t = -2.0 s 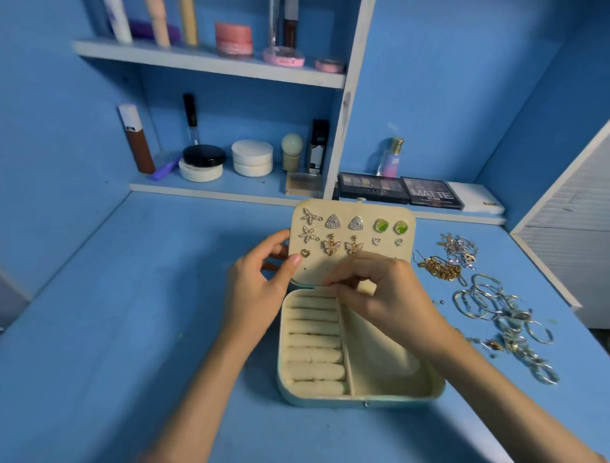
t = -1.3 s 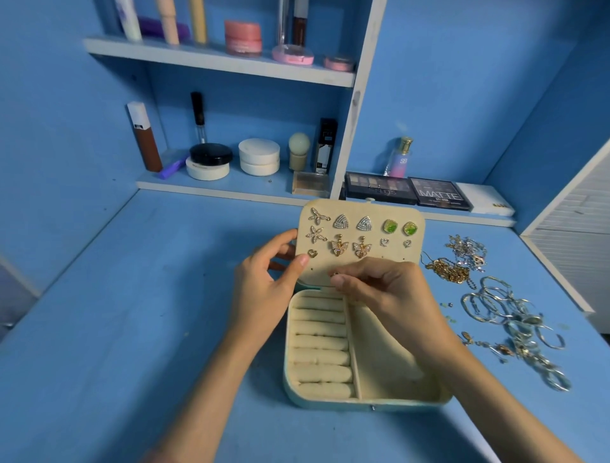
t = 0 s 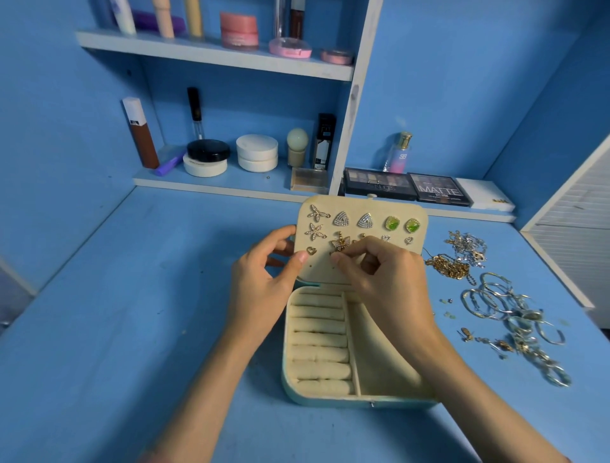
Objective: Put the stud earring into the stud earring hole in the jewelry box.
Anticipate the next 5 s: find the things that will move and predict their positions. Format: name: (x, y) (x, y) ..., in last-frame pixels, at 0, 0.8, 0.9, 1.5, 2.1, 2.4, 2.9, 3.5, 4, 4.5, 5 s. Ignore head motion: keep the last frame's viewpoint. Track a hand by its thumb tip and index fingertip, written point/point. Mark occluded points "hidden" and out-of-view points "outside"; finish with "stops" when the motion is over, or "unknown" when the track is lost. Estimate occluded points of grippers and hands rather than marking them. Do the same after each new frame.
cream earring holder panel: (360, 242) (368, 250) (367, 248) (364, 246) (362, 246) (362, 247) (361, 249) (361, 250) (363, 251) (368, 259) (372, 302)
left hand: (306, 252)/(307, 229) (342, 258)/(305, 249) (337, 259)/(306, 249) (335, 258)/(305, 250) (337, 259)/(304, 251) (340, 258)/(303, 250) (338, 261)/(303, 251) (337, 261)/(304, 251) (339, 262)/(302, 251) (335, 272)/(303, 256) (315, 298)/(306, 280)
right hand: (334, 253)/(339, 259) (351, 276)/(339, 261) (353, 277)/(342, 262) (349, 275)/(342, 257) (446, 255)/(440, 254) (455, 287)/(447, 287) (427, 284)/(425, 284) (423, 282)/(421, 284) (435, 299)/(430, 299) (426, 279)/(435, 287) (353, 266)/(351, 272)

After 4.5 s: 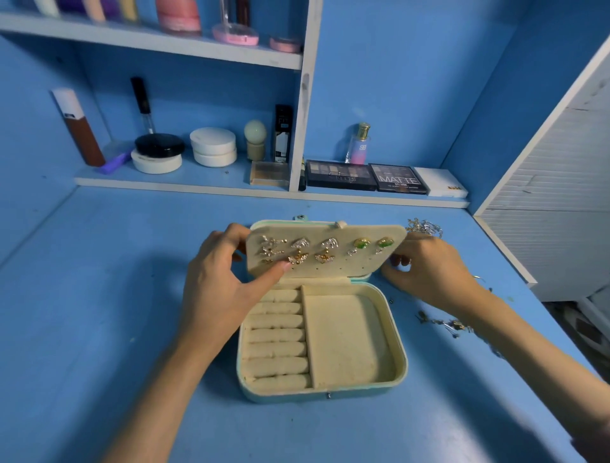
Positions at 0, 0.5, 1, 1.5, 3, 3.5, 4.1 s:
cream earring holder panel: (322, 250) (327, 293) (329, 293) (329, 292) (329, 294) (328, 285) (325, 247)
tiny earring back: hidden (308, 263) (298, 275) (297, 279) (299, 283) (300, 277) hidden
left hand: (289, 265)/(257, 252) (271, 293)/(260, 275) (279, 287)/(257, 279) (282, 286)/(256, 279) (285, 283)/(258, 277) (294, 281)/(257, 270) (292, 262)/(259, 241)
right hand: (386, 267)/(393, 274) (308, 258)/(306, 265) (297, 273)/(296, 278) (294, 276)/(291, 279) (297, 282)/(296, 285) (294, 275)/(290, 273) (373, 179)/(360, 215)

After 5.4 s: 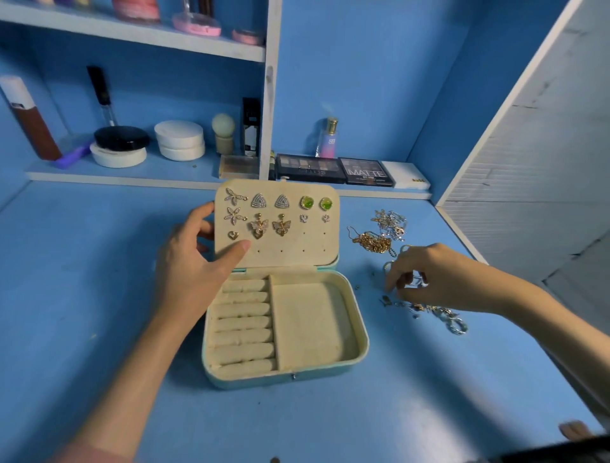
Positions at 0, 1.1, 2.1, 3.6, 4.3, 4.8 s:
small metal stud earring: hidden hidden (410, 308) (306, 261) (284, 233) (278, 239)
left hand: (247, 242)/(224, 203) (244, 243)/(222, 205) (245, 244)/(223, 203) (261, 232)/(228, 198) (277, 232)/(230, 174) (275, 230)/(232, 172)
right hand: (397, 293)/(385, 293) (413, 304)/(407, 302) (412, 313)/(411, 312) (313, 269)/(303, 263) (290, 234)/(284, 226) (283, 244)/(277, 239)

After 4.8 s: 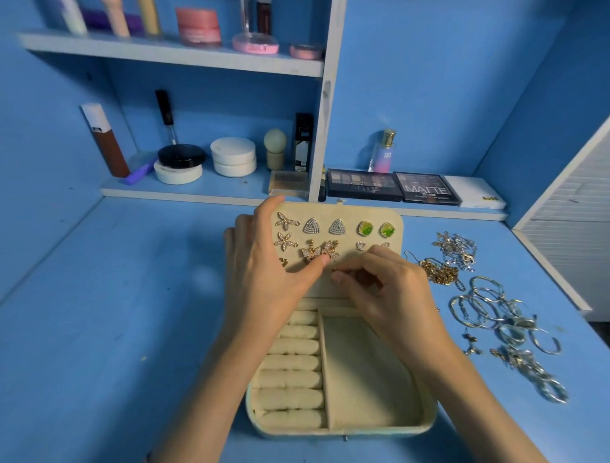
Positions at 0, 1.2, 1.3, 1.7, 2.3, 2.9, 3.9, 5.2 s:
cream earring holder panel: (334, 251) (334, 251) (335, 251) (333, 251) (332, 251) (331, 251) (334, 250) (337, 270)
tiny earring back: hidden hidden hidden hidden hidden (430, 324) (401, 202) (371, 244)
left hand: (327, 257)/(285, 194) (338, 265)/(282, 198) (338, 265)/(283, 195) (336, 266)/(282, 196) (335, 267)/(282, 196) (333, 265)/(280, 197) (337, 266)/(280, 196) (314, 302)/(333, 284)
right hand: (335, 274)/(329, 268) (380, 258)/(359, 252) (400, 251)/(384, 245) (429, 291)/(421, 292) (436, 325)/(431, 320) (427, 323)/(426, 322) (405, 203)/(400, 205) (367, 245)/(383, 254)

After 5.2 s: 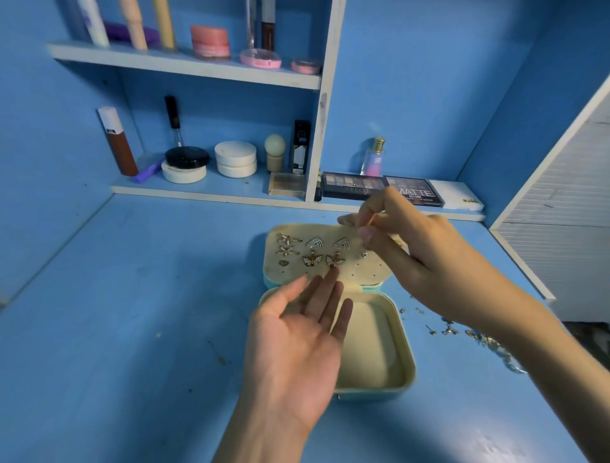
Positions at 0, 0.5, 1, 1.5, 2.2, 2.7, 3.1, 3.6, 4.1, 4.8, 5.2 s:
cream earring holder panel: (332, 256) (340, 285) (335, 296) (335, 296) (335, 298) (335, 300) (337, 299) (341, 289) (335, 248) (328, 242) (329, 243)
tiny earring back: (360, 229) (356, 239) (337, 279) (336, 284) (338, 288) (338, 291) (338, 290) hidden hidden hidden hidden
left hand: (312, 281)/(328, 270) (300, 286)/(319, 275) (316, 327)/(323, 280) (323, 335)/(327, 283) (321, 335)/(326, 285) (324, 334)/(324, 282) (319, 327)/(320, 281) (312, 309)/(315, 273) (315, 271)/(328, 257) (288, 256)/(273, 218) (283, 263)/(276, 223)
right hand: (357, 231)/(369, 236) (356, 237)/(356, 240) (338, 282)/(335, 286) (334, 285)/(330, 288) (332, 286)/(330, 290) (330, 288)/(332, 294) (332, 287)/(333, 292) (407, 282)/(372, 287) (386, 262)/(366, 254) (379, 253)/(366, 244) (395, 261)/(382, 252)

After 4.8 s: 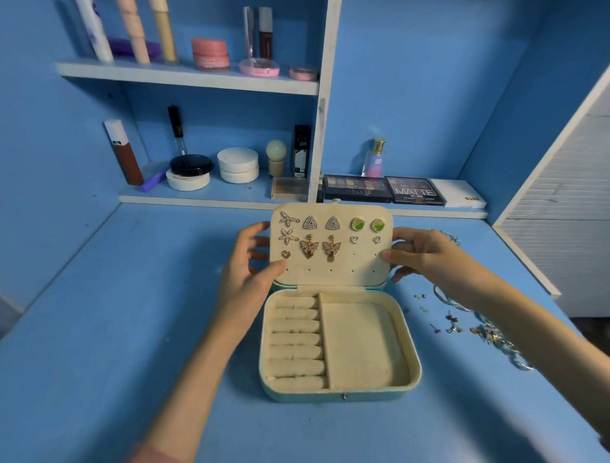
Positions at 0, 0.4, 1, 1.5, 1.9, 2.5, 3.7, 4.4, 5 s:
small oval stud earring: hidden hidden hidden (467, 323) (455, 298) (358, 266) (353, 256) stops
right hand: (381, 254)/(368, 245) (397, 261)/(384, 252) (465, 327)/(460, 320) (466, 320)/(466, 321) (464, 301)/(463, 305) (375, 265)/(362, 267) (383, 243)/(382, 239) (428, 301)/(421, 304) (418, 307)/(419, 308)

